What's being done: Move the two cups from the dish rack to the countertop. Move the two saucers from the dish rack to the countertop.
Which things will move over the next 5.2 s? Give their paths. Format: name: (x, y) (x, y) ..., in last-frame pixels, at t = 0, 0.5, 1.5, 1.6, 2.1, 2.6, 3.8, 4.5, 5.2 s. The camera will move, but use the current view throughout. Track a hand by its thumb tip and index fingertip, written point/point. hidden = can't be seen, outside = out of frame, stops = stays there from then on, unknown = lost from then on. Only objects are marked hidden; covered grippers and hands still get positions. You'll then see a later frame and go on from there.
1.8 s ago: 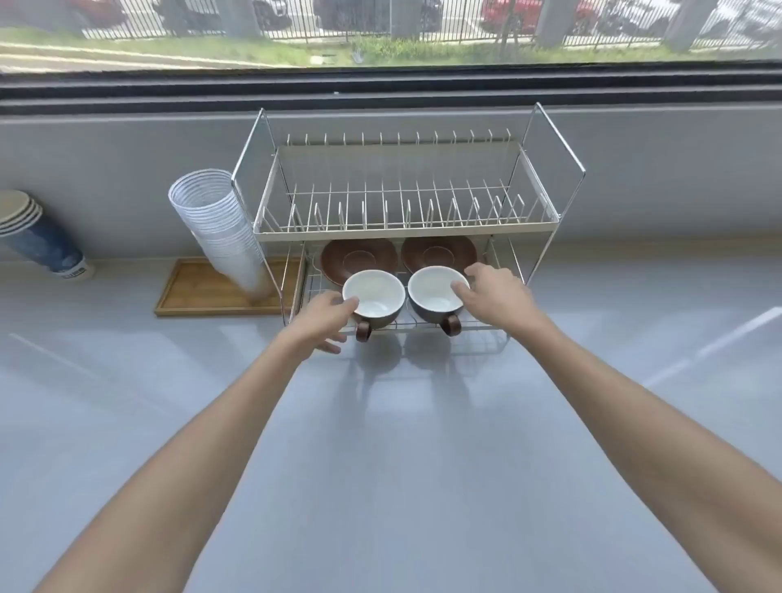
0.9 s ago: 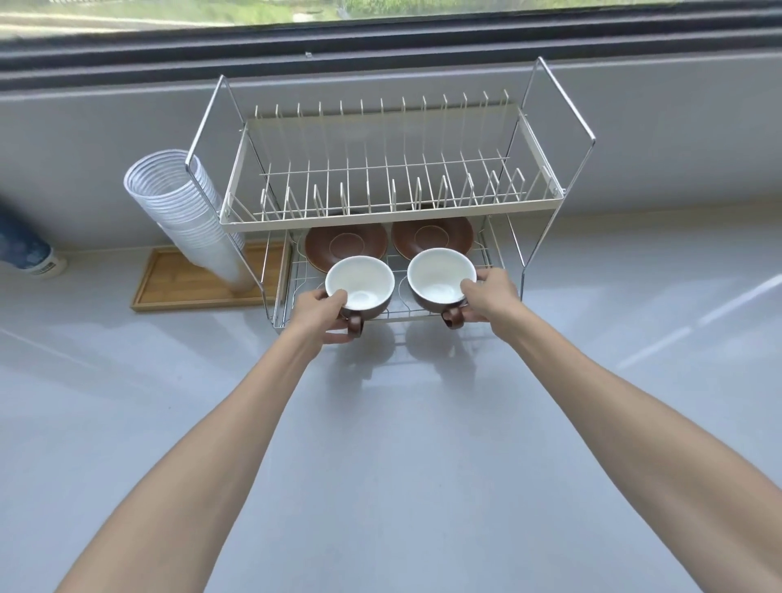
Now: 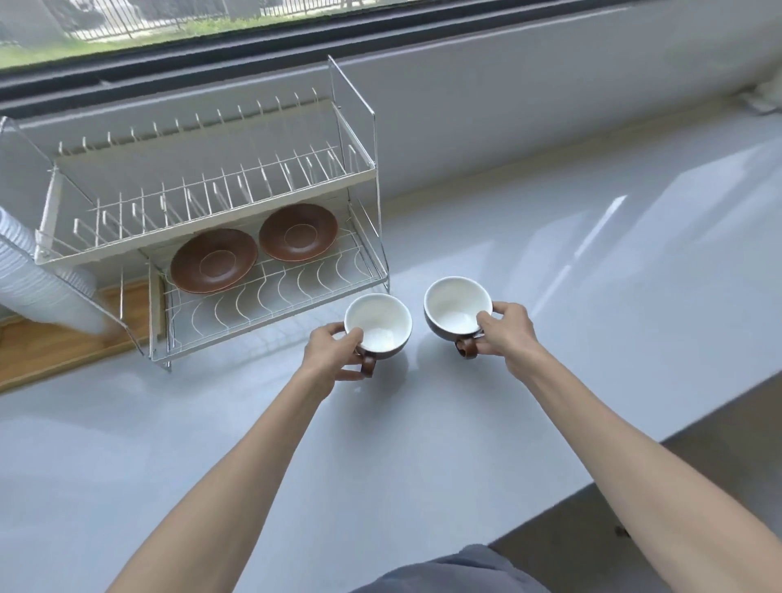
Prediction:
brown cup with white inside: (378, 326) (431, 310) (438, 311) stops
brown cup with white inside: (457, 308) (512, 312) stops
brown saucer: (298, 232) (298, 232) (298, 232) (298, 232) (298, 232) (298, 232) (299, 232) (308, 246) (321, 310)
left hand: (356, 340)/(354, 329) (410, 322)/(407, 313) (417, 324)/(412, 315) (417, 324)/(411, 314) (397, 320)/(392, 310) (298, 316)/(298, 294) (284, 231)/(265, 230) (279, 244)/(259, 247) (273, 311)/(268, 303)
right hand: (489, 321)/(482, 310) (541, 332)/(534, 319) (541, 336)/(537, 320) (541, 335)/(537, 320) (531, 303)/(536, 315) (379, 287)/(386, 278) (313, 223)/(323, 211) (342, 242)/(338, 232) (359, 291)/(360, 276)

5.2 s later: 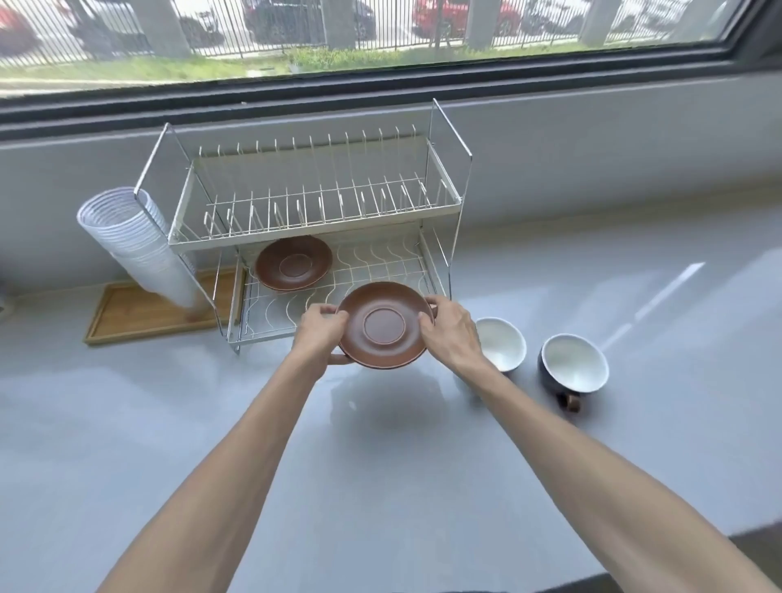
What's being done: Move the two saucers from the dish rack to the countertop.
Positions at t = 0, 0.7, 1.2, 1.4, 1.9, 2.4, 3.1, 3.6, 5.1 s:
brown saucer: (384, 325) (479, 450) (545, 476) stops
brown saucer: (293, 263) (293, 263) (293, 263) (293, 263) (293, 263) (293, 263) (293, 263) (293, 263) (312, 293)
left hand: (342, 318)/(339, 309) (456, 431)/(454, 445) (530, 454)/(517, 453) (537, 454)/(522, 453) (537, 458)/(520, 454) (509, 442)/(496, 430) (289, 347)/(291, 327) (267, 262)/(257, 252) (280, 285)/(275, 282)
right hand: (424, 314)/(426, 300) (533, 436)/(530, 427) (605, 465)/(600, 457) (612, 464)/(606, 456) (610, 463)/(605, 455) (577, 436)/(577, 429) (354, 326)/(349, 311) (317, 275)/(317, 255) (352, 280)/(349, 272)

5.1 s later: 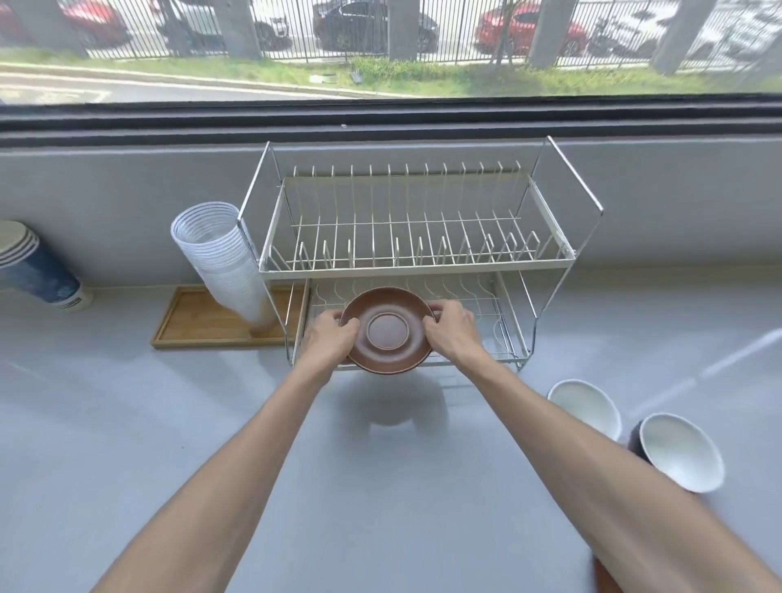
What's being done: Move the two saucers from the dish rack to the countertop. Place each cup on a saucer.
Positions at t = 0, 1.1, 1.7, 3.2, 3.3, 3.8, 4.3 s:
brown saucer: (387, 330) (491, 514) (507, 546) stops
left hand: (358, 319)/(348, 312) (452, 486)/(446, 472) (476, 513)/(469, 499) (681, 480)/(675, 441) (693, 476)/(682, 435) (677, 456)/(650, 424) (672, 462)/(647, 422)
right hand: (431, 322)/(426, 309) (561, 524)/(542, 501) (578, 560)/(559, 537) (731, 496)/(738, 464) (737, 492)/(748, 460) (732, 485)/(722, 459) (739, 507)/(708, 477)

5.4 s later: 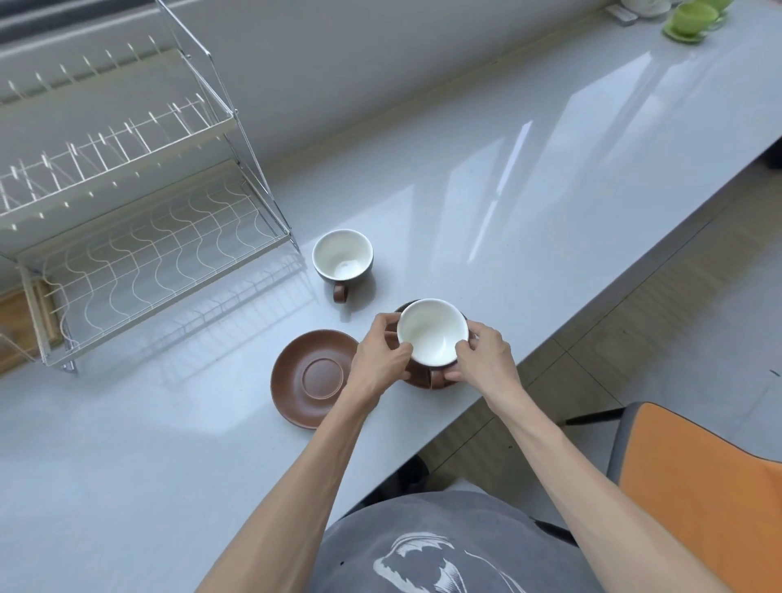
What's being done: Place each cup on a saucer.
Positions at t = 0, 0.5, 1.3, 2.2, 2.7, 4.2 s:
brown cup with white inside: (343, 258) (343, 258) (343, 258) (343, 255) (340, 260) (314, 371)
left hand: (403, 346)/(404, 318) (407, 347)/(405, 321) (360, 301)/(359, 283) (318, 256)/(314, 250) (314, 274)/(313, 257) (289, 377)/(281, 373)
right hand: (471, 348)/(454, 330) (473, 346)/(456, 328) (422, 286)/(423, 267) (366, 255)/(375, 237) (367, 259)/(363, 246) (347, 368)/(334, 343)

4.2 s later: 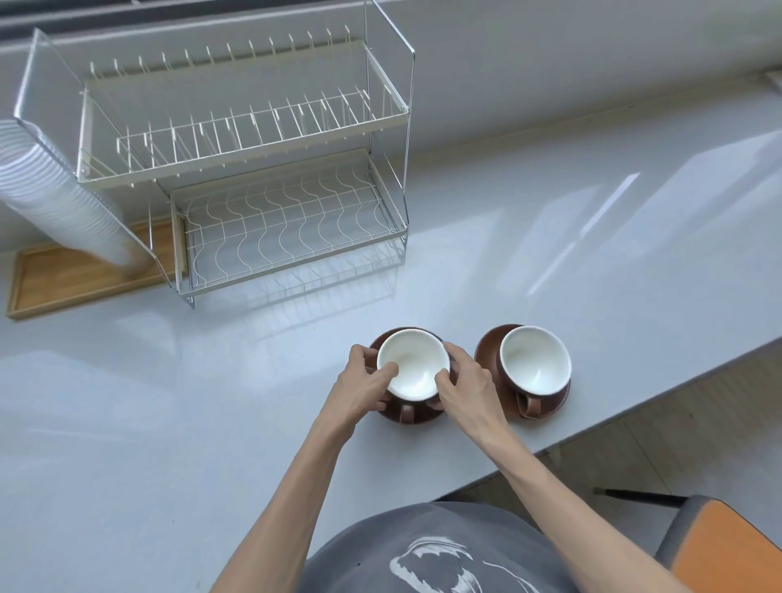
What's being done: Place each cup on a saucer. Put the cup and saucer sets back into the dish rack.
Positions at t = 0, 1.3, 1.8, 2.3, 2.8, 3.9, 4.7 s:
brown cup with white inside: (413, 367) (410, 365) (397, 353) (372, 310) (348, 223) (332, 187) (332, 184)
brown saucer: (411, 380) (411, 379) (396, 368) (375, 328) (352, 246) (337, 205) (334, 201)
left hand: (392, 366)/(381, 359) (385, 357)/(381, 350) (369, 346)/(372, 333) (342, 305)/(345, 294) (320, 219)/(321, 212) (308, 179)/(311, 203) (342, 228)/(337, 223)
right hand: (445, 372)/(434, 345) (439, 348)/(432, 352) (425, 331)/(416, 336) (401, 286)/(392, 295) (375, 199)/(374, 222) (351, 161)/(351, 173) (375, 217)/(380, 224)

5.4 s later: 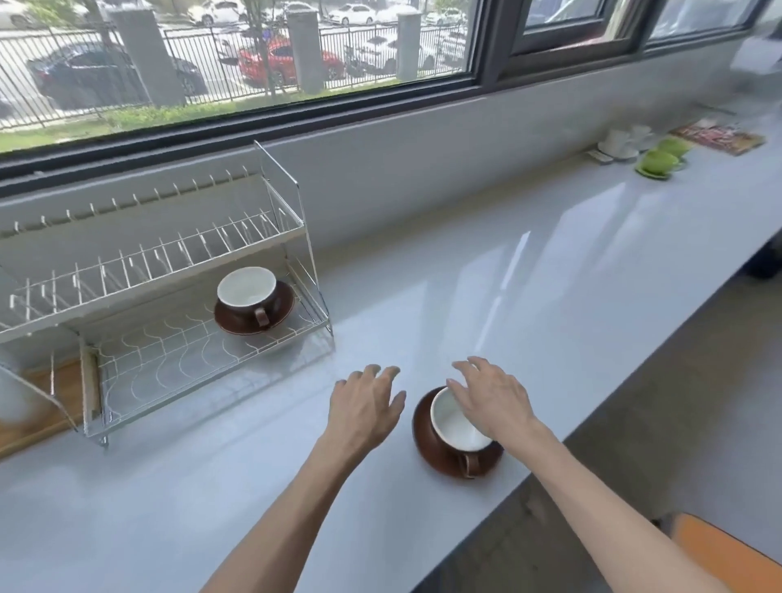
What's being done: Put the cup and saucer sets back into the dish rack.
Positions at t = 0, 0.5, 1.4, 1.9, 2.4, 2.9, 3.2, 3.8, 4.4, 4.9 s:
brown cup with white inside: (459, 422) (459, 422) (391, 406) (282, 397) (189, 370) (144, 344) (138, 342) (131, 336) stops
brown saucer: (455, 437) (455, 437) (393, 425) (294, 414) (207, 390) (163, 364) (154, 360) (144, 352) stops
left hand: (402, 389)/(396, 367) (433, 410)/(415, 397) (362, 412)/(363, 399) (247, 409)/(254, 396) (148, 381)/(159, 375) (102, 346)/(112, 345) (99, 341)/(113, 346) (107, 334)/(101, 345) (193, 340)/(184, 341) (221, 303)/(205, 296)
right hand: (451, 377)/(456, 361) (485, 394)/(480, 397) (412, 375)/(418, 401) (299, 361)/(297, 374) (208, 332)/(214, 354) (165, 312)/(170, 335) (170, 317)/(168, 334) (161, 314)/(171, 323) (227, 308)/(229, 302) (256, 287)/(267, 268)

